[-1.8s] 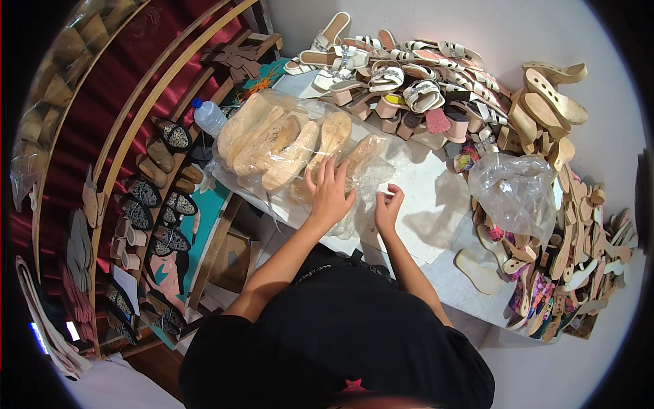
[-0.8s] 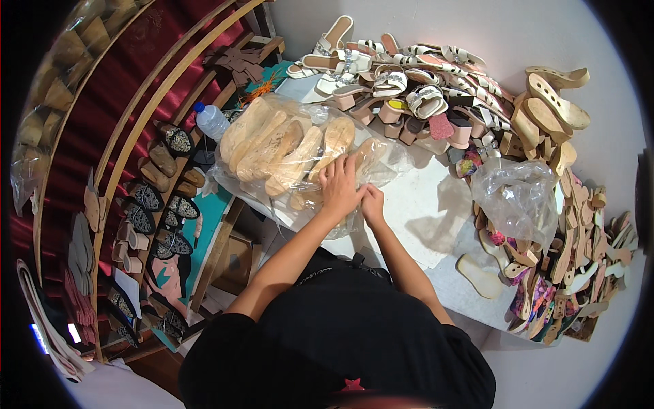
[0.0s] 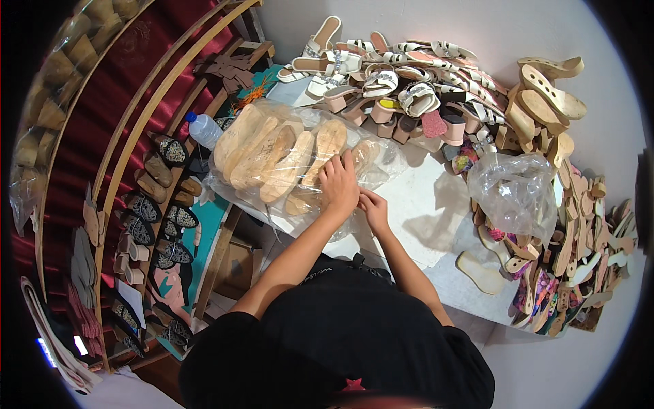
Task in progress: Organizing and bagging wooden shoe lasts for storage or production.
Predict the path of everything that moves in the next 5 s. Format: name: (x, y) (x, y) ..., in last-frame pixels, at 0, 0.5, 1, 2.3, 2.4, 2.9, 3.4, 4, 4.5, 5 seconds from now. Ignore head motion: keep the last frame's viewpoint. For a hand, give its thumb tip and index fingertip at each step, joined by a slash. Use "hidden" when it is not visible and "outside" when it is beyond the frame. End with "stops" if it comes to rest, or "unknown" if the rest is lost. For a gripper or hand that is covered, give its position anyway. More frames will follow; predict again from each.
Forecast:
empty clear plastic bag: (514, 193) (514, 193) (514, 193) (514, 193) (514, 193) (514, 193) (514, 193) (487, 189) (442, 219) (424, 227)
left hand: (355, 184)/(346, 150) (355, 175)/(348, 149) (357, 181)/(347, 150) (370, 192)/(352, 150) (367, 188)/(351, 149) (381, 189)/(387, 189) (452, 221)/(456, 214) (433, 194)/(425, 173) (400, 178)/(405, 167) (371, 164)/(358, 143)
right hand: (361, 193)/(358, 192) (360, 200)/(362, 179) (349, 193)/(355, 180) (390, 199)/(394, 188) (395, 200)/(399, 190) (427, 228)/(434, 224) (505, 249)/(520, 248) (514, 235)/(518, 227) (456, 268)/(457, 260) (400, 175)/(397, 165)

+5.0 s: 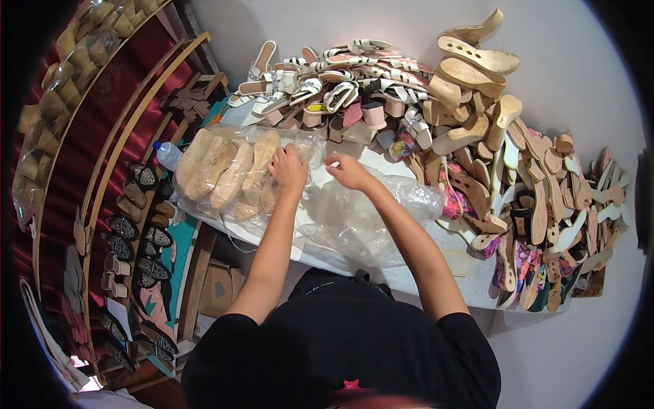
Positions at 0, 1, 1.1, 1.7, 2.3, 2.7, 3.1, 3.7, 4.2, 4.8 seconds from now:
empty clear plastic bag: (366, 215) (366, 215) (366, 215) (386, 220) (390, 211) (399, 214) (367, 221) (354, 211) (356, 210) (362, 205)
left hand: (306, 164)/(290, 147) (340, 179)/(327, 148) (346, 188)/(338, 155) (378, 181)/(378, 157) (371, 220)/(357, 218) (360, 223)/(350, 217) (322, 235)/(301, 215) (374, 242)/(358, 209) (375, 250)/(370, 219) (332, 253)/(323, 224)
right hand: (329, 168)/(327, 160) (389, 171)/(394, 154) (397, 178)/(408, 159) (434, 223)/(447, 224) (430, 243)/(428, 234) (434, 232)/(441, 221) (431, 243)/(420, 243) (373, 218)/(371, 209) (367, 198)/(365, 177) (370, 236)/(363, 222)

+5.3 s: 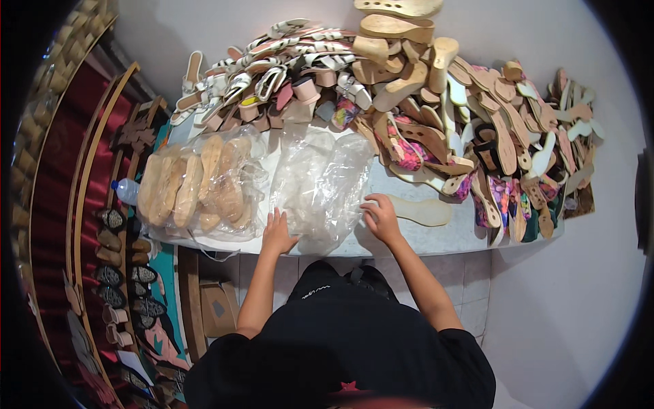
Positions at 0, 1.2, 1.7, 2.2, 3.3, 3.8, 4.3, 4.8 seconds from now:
empty clear plastic bag: (319, 187) (355, 169) stops
wooden sole with drilled holes: (399, 6) (399, 6) (382, 10) (390, 15) (435, 40) (418, 102) (416, 127) (418, 154)
curved wooden heeled sole: outside outside outside outside (449, 29) (411, 70) (396, 87) (407, 105)
left hand: (295, 237)/(283, 211) (384, 32)/(368, 17) (364, 1)/(356, 12) outside/(356, 3) outside (354, 55)/(369, 44) (354, 69)/(352, 61) (372, 80)/(384, 76)
right hand: (366, 213)/(364, 208) (442, 30)/(447, 17) outside outside outside (403, 49)/(403, 43) (425, 88)/(406, 89) (445, 117)/(416, 126)

